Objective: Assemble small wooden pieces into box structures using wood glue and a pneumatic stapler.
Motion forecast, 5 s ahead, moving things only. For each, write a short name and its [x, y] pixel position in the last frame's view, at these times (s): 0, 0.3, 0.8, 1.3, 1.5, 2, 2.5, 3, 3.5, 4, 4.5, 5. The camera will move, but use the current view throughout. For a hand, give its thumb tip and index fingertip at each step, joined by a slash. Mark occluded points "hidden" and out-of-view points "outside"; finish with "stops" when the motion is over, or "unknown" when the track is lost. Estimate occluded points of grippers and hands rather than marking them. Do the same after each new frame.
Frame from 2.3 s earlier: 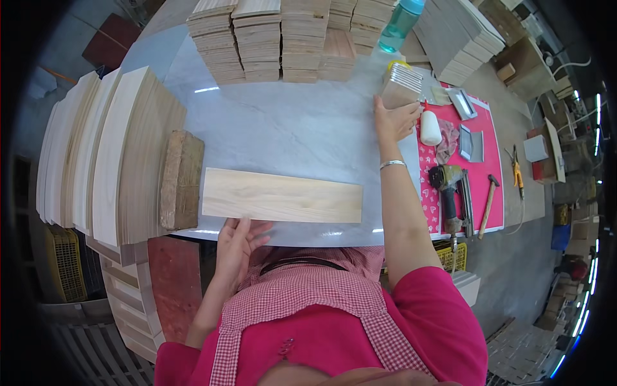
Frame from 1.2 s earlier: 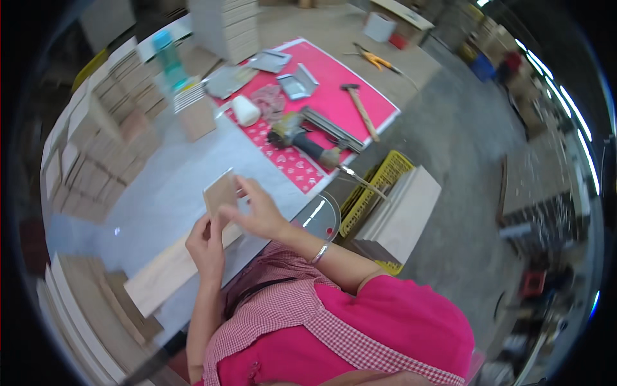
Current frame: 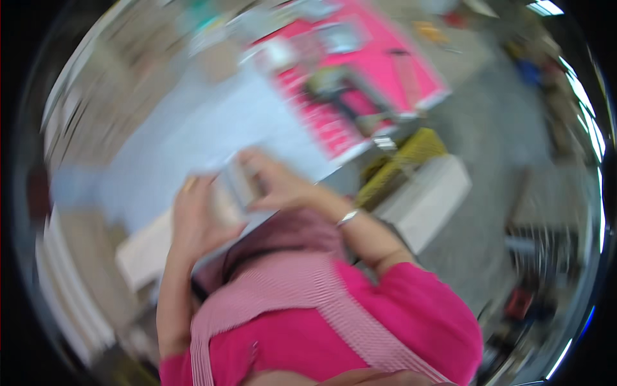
long wooden board with end piece: [169, 236] [172, 234] [175, 218] stops
left hand: [237, 221]/[218, 176] [241, 220]/[214, 170] [245, 208]/[222, 159] [246, 209]/[224, 159] [245, 208]/[224, 159] [246, 211]/[226, 158] [245, 210]/[222, 159] [241, 209]/[219, 161] [242, 206]/[220, 158] [245, 212]/[222, 162] [242, 203]/[219, 153] [257, 198]/[231, 152]
right hand: [252, 208]/[238, 158] [253, 209]/[234, 157] [256, 204]/[233, 157] [257, 204]/[234, 157] [257, 203]/[233, 157] [255, 204]/[233, 157] [262, 227]/[242, 180] [250, 223]/[237, 175] [260, 239]/[248, 195] [248, 227]/[240, 166] [278, 243]/[260, 201] [358, 121]/[368, 95]

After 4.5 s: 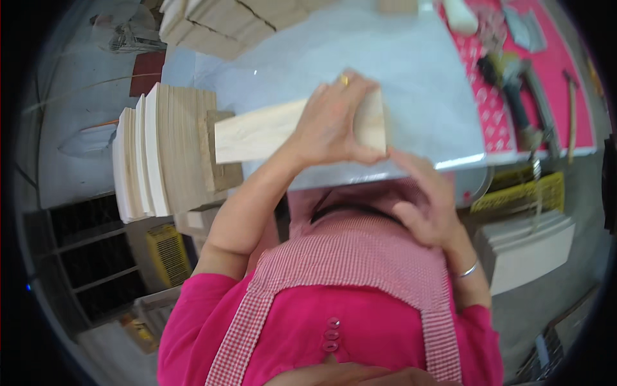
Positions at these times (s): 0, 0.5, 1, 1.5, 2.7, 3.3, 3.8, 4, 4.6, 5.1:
long wooden board with end piece: [294, 127] [295, 128] [302, 120] [302, 120] [304, 119] [304, 122] [292, 127] [302, 135] [323, 144] [308, 147]
small wooden end piece: [388, 122] hidden hidden hidden hidden hidden [374, 158] [377, 157] [393, 112] [351, 128]
pneumatic stapler: [513, 95] [512, 102] [529, 89] [472, 141] [452, 77] [432, 70] [495, 55] [545, 84] [528, 103] [528, 103]
white glue bottle with red nozzle: [460, 16] [460, 16] [460, 16] [460, 16] [460, 16] [460, 16] [460, 16] [460, 16] [460, 16] [490, 15]
left hand: [375, 151]/[372, 89] [392, 153]/[385, 94] [404, 144]/[394, 87] [399, 146]/[390, 93] [403, 151]/[382, 97] [403, 153]/[383, 96] [396, 143]/[373, 79] [328, 121]/[311, 81] [365, 173]/[362, 153] [367, 156]/[352, 121]
right hand: [392, 212]/[398, 159] [512, 131]/[531, 110] [522, 95]/[534, 101] [482, 183]/[493, 127] [475, 109]/[481, 79] [457, 99]/[462, 65] [503, 82]/[507, 62] [546, 111]/[548, 88] [483, 48]/[499, 33] [488, 23]/[506, 22]

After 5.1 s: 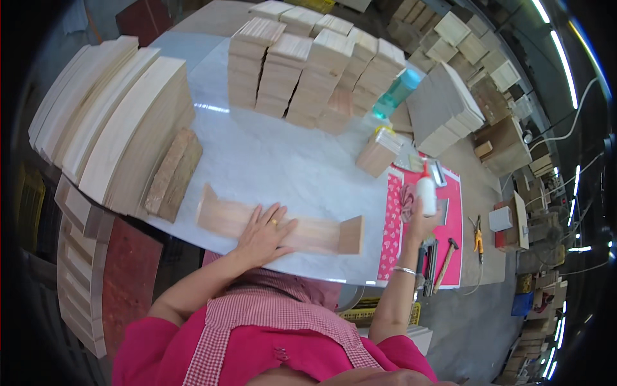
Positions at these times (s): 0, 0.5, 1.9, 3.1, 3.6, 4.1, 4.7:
white glue bottle with red nozzle: [426, 194] [303, 224] [290, 197] [398, 262] [398, 235] [410, 249] [406, 185]
left hand: [293, 250]/[295, 220] [314, 246]/[313, 215] [316, 247]/[312, 214] [270, 233]/[274, 200] unknown
right hand: [420, 197]/[432, 199] [310, 233]/[336, 202] [291, 197]/[315, 179] [411, 261]/[420, 245] [405, 232]/[418, 223] [421, 249]/[428, 242] [403, 183]/[414, 190]

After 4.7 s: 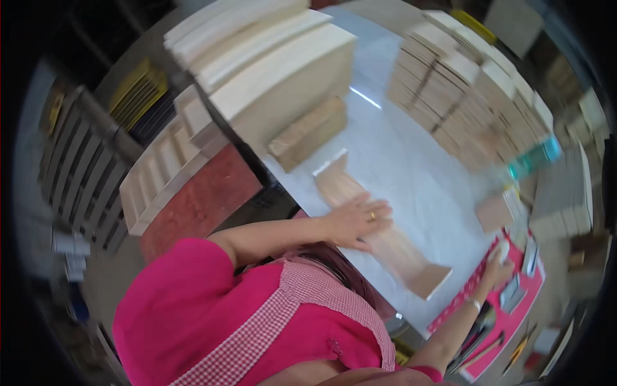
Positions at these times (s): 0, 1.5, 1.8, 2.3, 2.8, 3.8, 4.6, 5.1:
small wooden end piece: [430, 281] [430, 281] [430, 281] [430, 281] [430, 281] [409, 248] stops
long plain wooden board: [294, 92] [300, 88] [372, 131] [356, 168] [357, 181] [346, 189] [353, 191] [355, 192]
left hand: [370, 249]/[389, 222] [295, 92]/[290, 69] [344, 110]/[331, 98] [410, 272]/[467, 237] [413, 283]/[467, 243] [389, 259]/[430, 225] stops
right hand: [499, 249]/[504, 261] [462, 254]/[475, 245] [472, 246]/[486, 230] [442, 262]/[443, 252] [453, 290]/[466, 280] [386, 265]/[419, 232] stops

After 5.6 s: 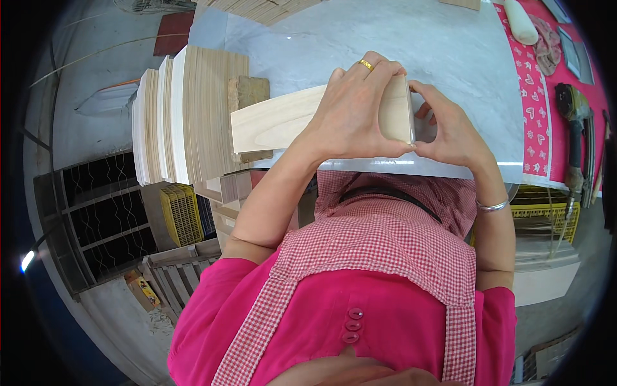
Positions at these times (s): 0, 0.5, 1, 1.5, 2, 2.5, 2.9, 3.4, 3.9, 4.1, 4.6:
left hand: [402, 144]/[400, 74] [400, 142]/[397, 70] [399, 142]/[396, 68] [397, 136]/[395, 69] [393, 138]/[395, 74] [391, 139]/[393, 73] [393, 139]/[393, 73] [391, 136]/[393, 72] [391, 142]/[392, 76] [394, 137]/[394, 73] [388, 140]/[390, 77]
right hand: [413, 146]/[409, 86] [404, 177]/[411, 103] [414, 189]/[426, 133] [406, 200]/[422, 141] [400, 153]/[423, 84] [416, 196]/[424, 137] [404, 145]/[411, 121] [406, 145]/[409, 124] [392, 145]/[417, 84] [396, 166]/[423, 101] [456, 145]/[469, 104]

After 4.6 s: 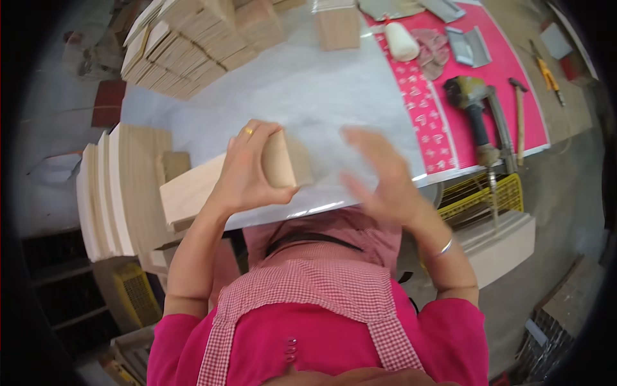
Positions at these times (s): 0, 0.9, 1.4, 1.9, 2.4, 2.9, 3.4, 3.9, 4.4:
long wooden board with end piece: hidden [210, 208] [203, 228] [201, 227] [200, 227] [199, 226] [196, 225] [184, 236] [251, 199]
small wooden end piece: [301, 160] [307, 172] [309, 178] [313, 175] [314, 174] hidden hidden hidden [346, 146]
pneumatic stapler: [477, 114] [486, 100] [495, 85] [427, 102] [419, 100] [400, 90] [376, 61] [381, 55] [499, 97]
long plain wooden board: [224, 179] [229, 177] [234, 166] [236, 162] [237, 162] [237, 164] [235, 164] [230, 170] [262, 147]
left hand: [289, 187]/[280, 131] [304, 177]/[289, 122] [314, 168]/[297, 119] [320, 167]/[301, 121] [323, 168]/[303, 120] [323, 168]/[295, 126] [323, 170]/[296, 129] [321, 172]/[290, 136] [289, 183]/[280, 163]
right hand: [350, 173]/[350, 134] [466, 91]/[487, 73] [485, 107]/[491, 108] [414, 167]/[406, 121] [410, 162]/[397, 120] [374, 156]/[374, 109] [353, 116]/[357, 79] [371, 105]/[363, 67] [492, 142]/[489, 105]

